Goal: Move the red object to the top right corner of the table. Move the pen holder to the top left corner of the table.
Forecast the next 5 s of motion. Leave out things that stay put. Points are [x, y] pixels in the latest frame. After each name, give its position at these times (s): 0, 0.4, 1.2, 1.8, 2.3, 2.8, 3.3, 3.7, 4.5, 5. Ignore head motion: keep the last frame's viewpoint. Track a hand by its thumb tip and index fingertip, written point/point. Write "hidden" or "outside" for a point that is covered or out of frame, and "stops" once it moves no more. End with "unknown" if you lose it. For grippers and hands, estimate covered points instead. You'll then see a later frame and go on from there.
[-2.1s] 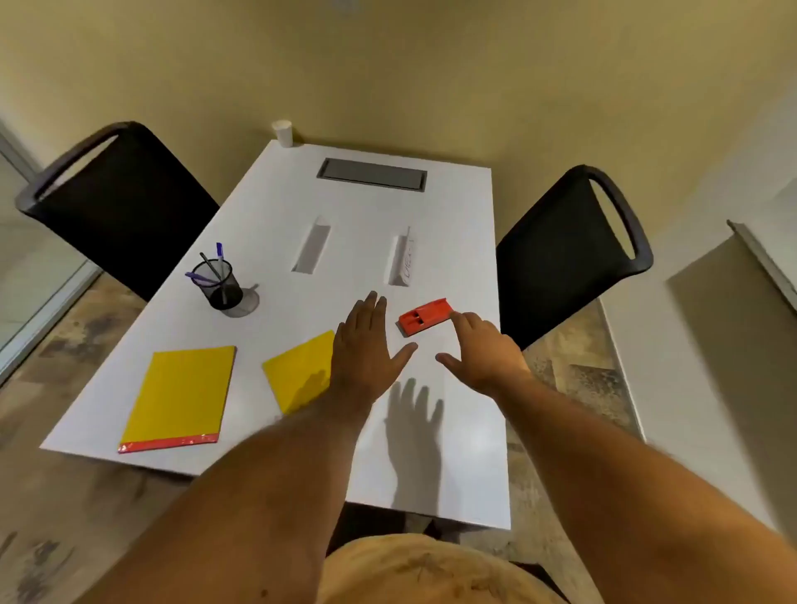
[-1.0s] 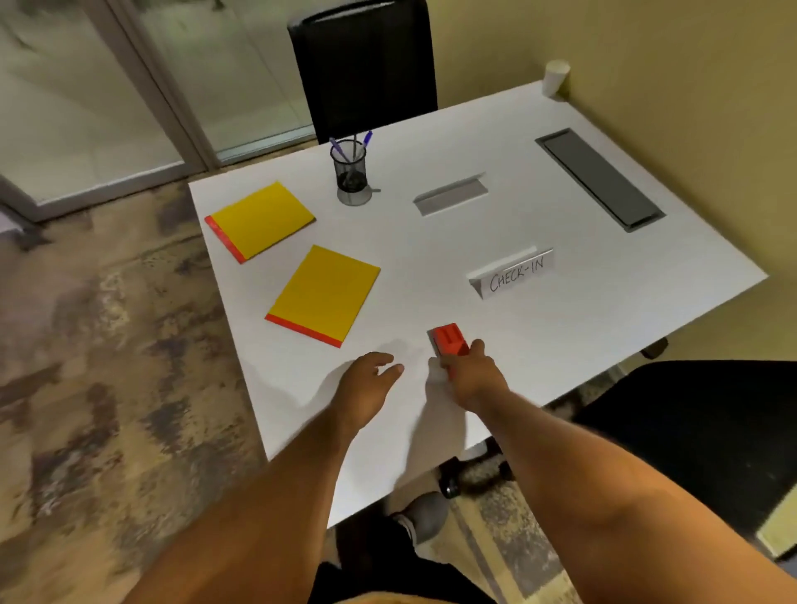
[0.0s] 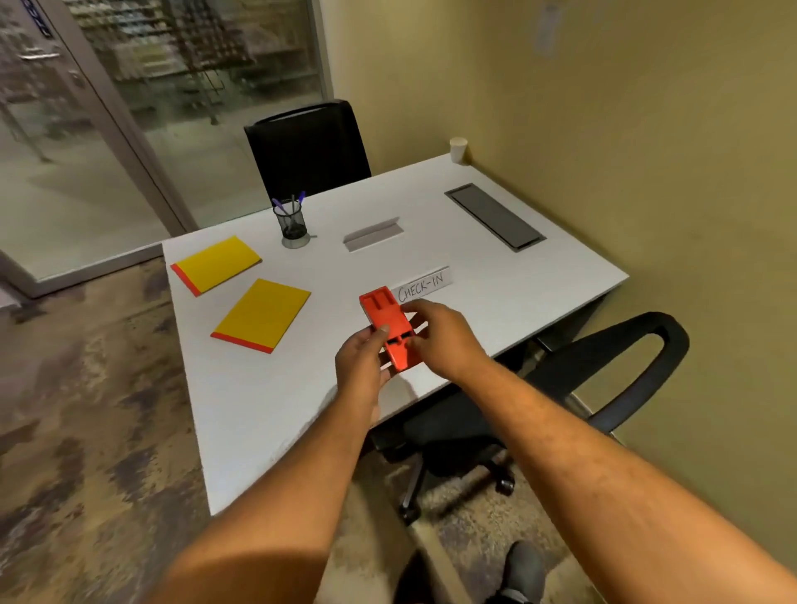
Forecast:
red plastic whiteboard eraser: [391, 328] [499, 292] [579, 250] [610, 247] [592, 248] stops
left hand: [390, 328]/[391, 325] [504, 298]/[494, 300] [586, 244]/[575, 251] [595, 250]/[594, 250] [592, 255]/[592, 254] [594, 260]/[595, 257] [596, 265]/[596, 263] [580, 268]/[584, 261] [386, 378]/[371, 378] [246, 517]/[229, 513]
right hand: [415, 339]/[410, 310] [538, 310]/[541, 306] [621, 259]/[617, 260] [636, 246]/[631, 248] [621, 252]/[619, 256] [611, 271]/[596, 255] [611, 270]/[593, 251] [580, 268]/[571, 254] [418, 355]/[401, 335] [278, 438]/[267, 402]

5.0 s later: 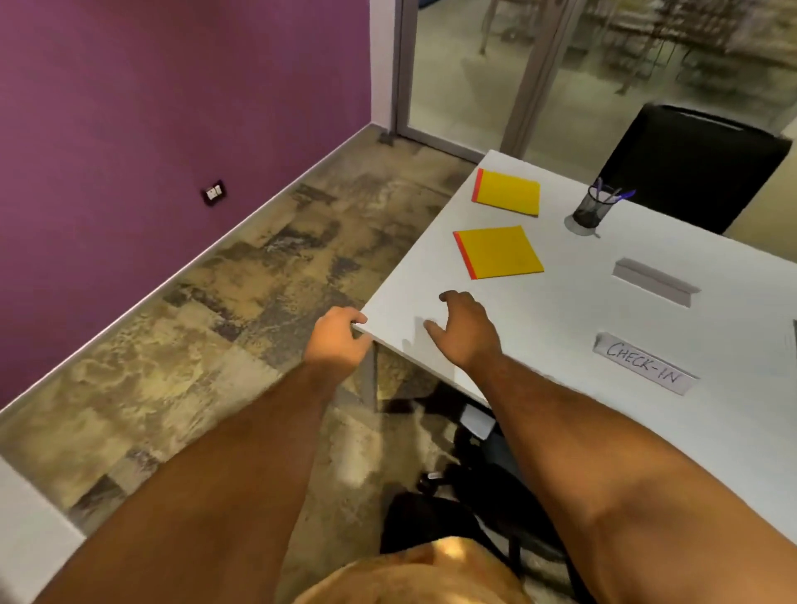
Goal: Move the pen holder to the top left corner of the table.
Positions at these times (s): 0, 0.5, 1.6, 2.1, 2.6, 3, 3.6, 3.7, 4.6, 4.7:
black mesh pen holder: [594, 207] [594, 207] [594, 207] [594, 207] [594, 207] [594, 191] [608, 127] [605, 121] [701, 80] [719, 82]
left hand: [364, 335]/[360, 323] [334, 222]/[336, 209] [450, 125]/[460, 116] [517, 120]/[528, 113] [567, 129]/[581, 127] [588, 145]/[607, 148] [581, 113]/[611, 113] [578, 109]/[609, 107] [683, 68]/[720, 57] [698, 69]/[737, 70]
right hand: [422, 318]/[440, 294] [376, 235]/[398, 222] [460, 147]/[488, 158] [534, 153]/[559, 163] [566, 178]/[588, 190] [581, 168]/[586, 176] [597, 99]/[606, 106] [596, 88]/[613, 99] [703, 53]/[719, 62] [719, 53]/[735, 62]

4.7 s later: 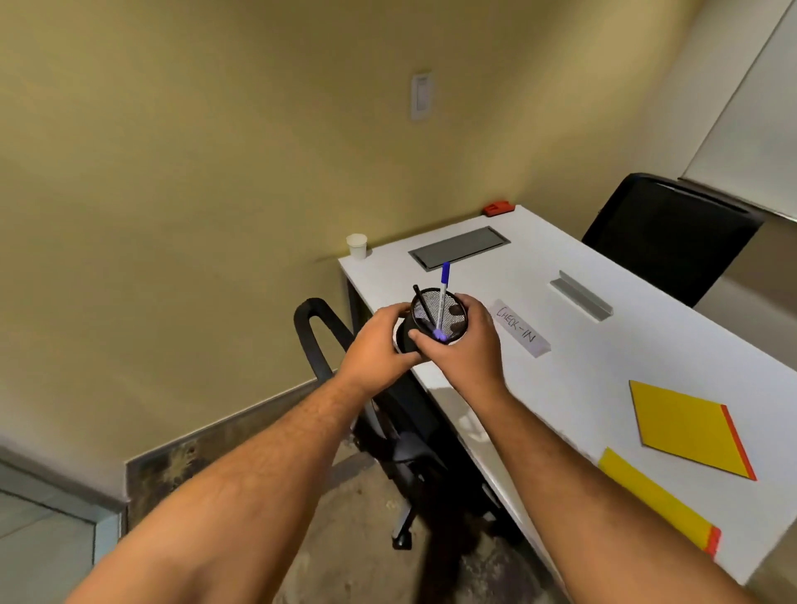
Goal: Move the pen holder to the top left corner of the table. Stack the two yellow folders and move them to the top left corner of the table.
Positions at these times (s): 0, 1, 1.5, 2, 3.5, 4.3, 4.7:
black mesh pen holder: [436, 320] [368, 256] [352, 242] [358, 223] [384, 240] stops
left hand: [434, 354]/[417, 305] [358, 266]/[361, 244] [336, 247]/[346, 231] [339, 231]/[347, 218] [364, 227]/[373, 216] [335, 234]/[339, 229] [358, 253]/[364, 251]
right hand: [413, 333]/[448, 297] [345, 257]/[376, 234] [326, 235]/[357, 225] [337, 215]/[356, 208] [378, 245]/[404, 234] [343, 244]/[375, 237] [367, 271]/[402, 264]

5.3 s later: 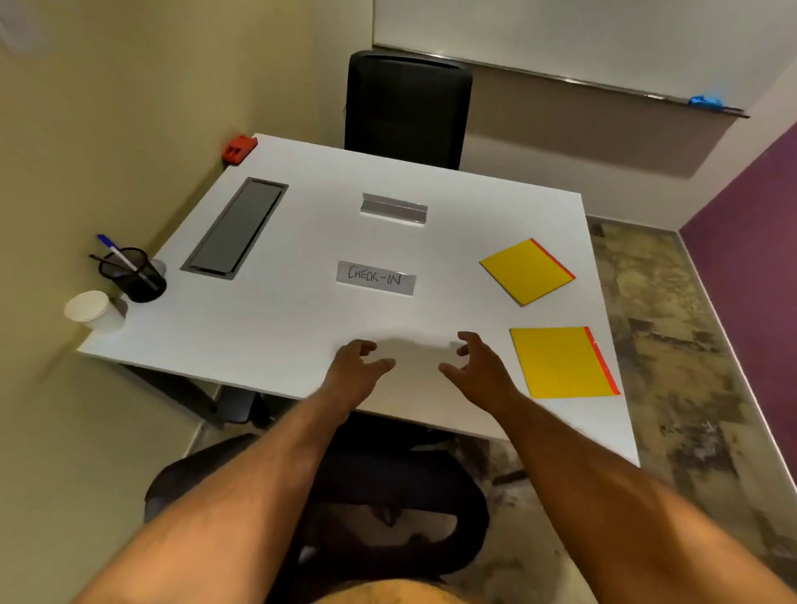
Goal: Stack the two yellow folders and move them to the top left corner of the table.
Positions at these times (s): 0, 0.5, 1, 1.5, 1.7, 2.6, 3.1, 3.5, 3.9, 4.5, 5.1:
yellow folder with red edge: [564, 361] [564, 361] [564, 361] [555, 364] [555, 366] [543, 327] [501, 306] [484, 316] [476, 312] [529, 298] [515, 344]
yellow folder with red edge: [527, 270] [527, 270] [527, 270] [527, 270] [527, 270] [527, 270] [527, 270] [518, 278] [528, 249] [542, 287] [514, 341]
left hand: [394, 360]/[377, 347] [434, 364]/[417, 351] [499, 364]/[484, 352] [543, 353]/[520, 349] [547, 358]/[518, 354] [531, 305]/[524, 303] [486, 291]/[490, 293] [469, 298]/[474, 298] [460, 294]/[464, 294] [506, 287]/[511, 285] [522, 340]/[505, 331]
right hand: [444, 368]/[463, 338] [491, 373]/[510, 348] [554, 378]/[575, 356] [600, 362]/[606, 345] [606, 364]/[608, 354] [568, 287]/[567, 287] [561, 271]/[564, 262] [540, 284]/[561, 263] [564, 244]/[570, 235] [583, 218]/[575, 221] [544, 274]/[538, 251]

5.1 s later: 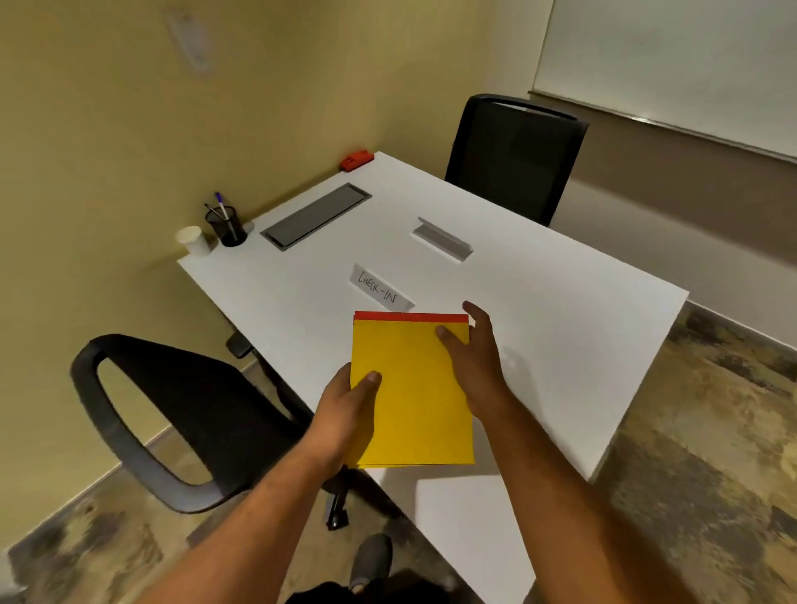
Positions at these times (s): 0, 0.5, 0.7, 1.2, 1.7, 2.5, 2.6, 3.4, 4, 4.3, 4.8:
yellow folder with red edge: [410, 391] [273, 346] [208, 329] [132, 300] [140, 253] [207, 215] [216, 209] [305, 199] [305, 208] [299, 202] [298, 203]
yellow folder with red edge: [412, 387] [269, 343] [202, 327] [124, 298] [135, 250] [204, 212] [213, 206] [305, 198] [305, 207] [299, 201] [298, 202]
left hand: [372, 375]/[377, 364] [203, 345]/[206, 330] [121, 345]/[131, 331] [23, 316]/[32, 303] [52, 246]/[62, 239] [140, 217]/[152, 204] [149, 212]/[161, 200] [221, 170]/[223, 165] [225, 175]/[228, 163] [220, 188]/[224, 181] [187, 230]/[187, 227]
right hand: [440, 326]/[460, 305] [283, 360]/[281, 344] [192, 353]/[195, 335] [89, 323]/[98, 313] [118, 274]/[140, 274] [164, 233]/[175, 225] [174, 227]/[179, 218] [287, 202]/[300, 203] [287, 211]/[298, 218] [282, 205]/[285, 217] [214, 227]/[212, 235]

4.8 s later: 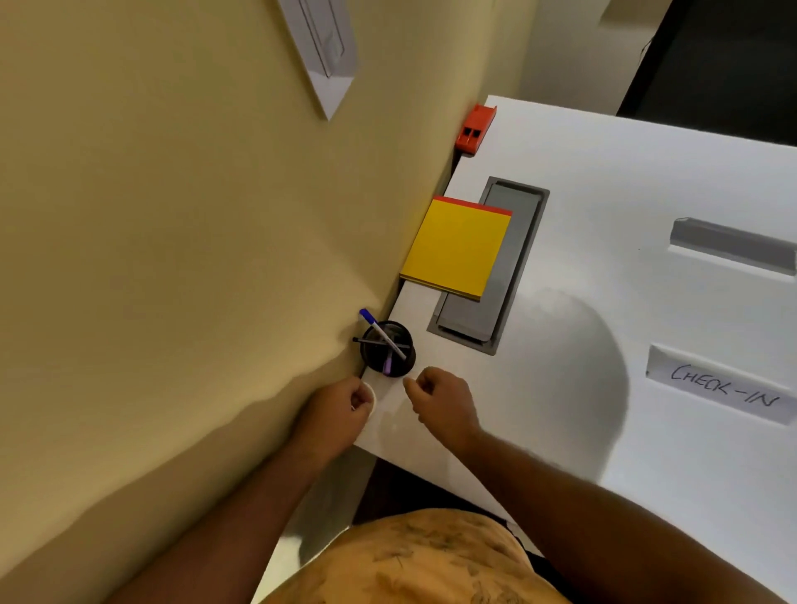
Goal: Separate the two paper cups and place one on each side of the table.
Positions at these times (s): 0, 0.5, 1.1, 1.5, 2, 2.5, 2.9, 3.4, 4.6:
white paper cup: [367, 399] [351, 403] [375, 481] [439, 543] [550, 505] [576, 555] outside [774, 601] outside
white paper cup: [369, 396] [349, 405] [363, 532] outside [593, 582] outside outside outside outside
left hand: [368, 405]/[372, 405] [350, 440]/[351, 418] [380, 549]/[366, 473] outside/[455, 560] [584, 570]/[563, 498] outside/[591, 549] outside outside outside
right hand: [405, 379]/[411, 393] [362, 404]/[373, 415] [395, 497]/[406, 515] outside/[474, 526] [549, 569]/[566, 494] outside/[610, 568] outside outside outside

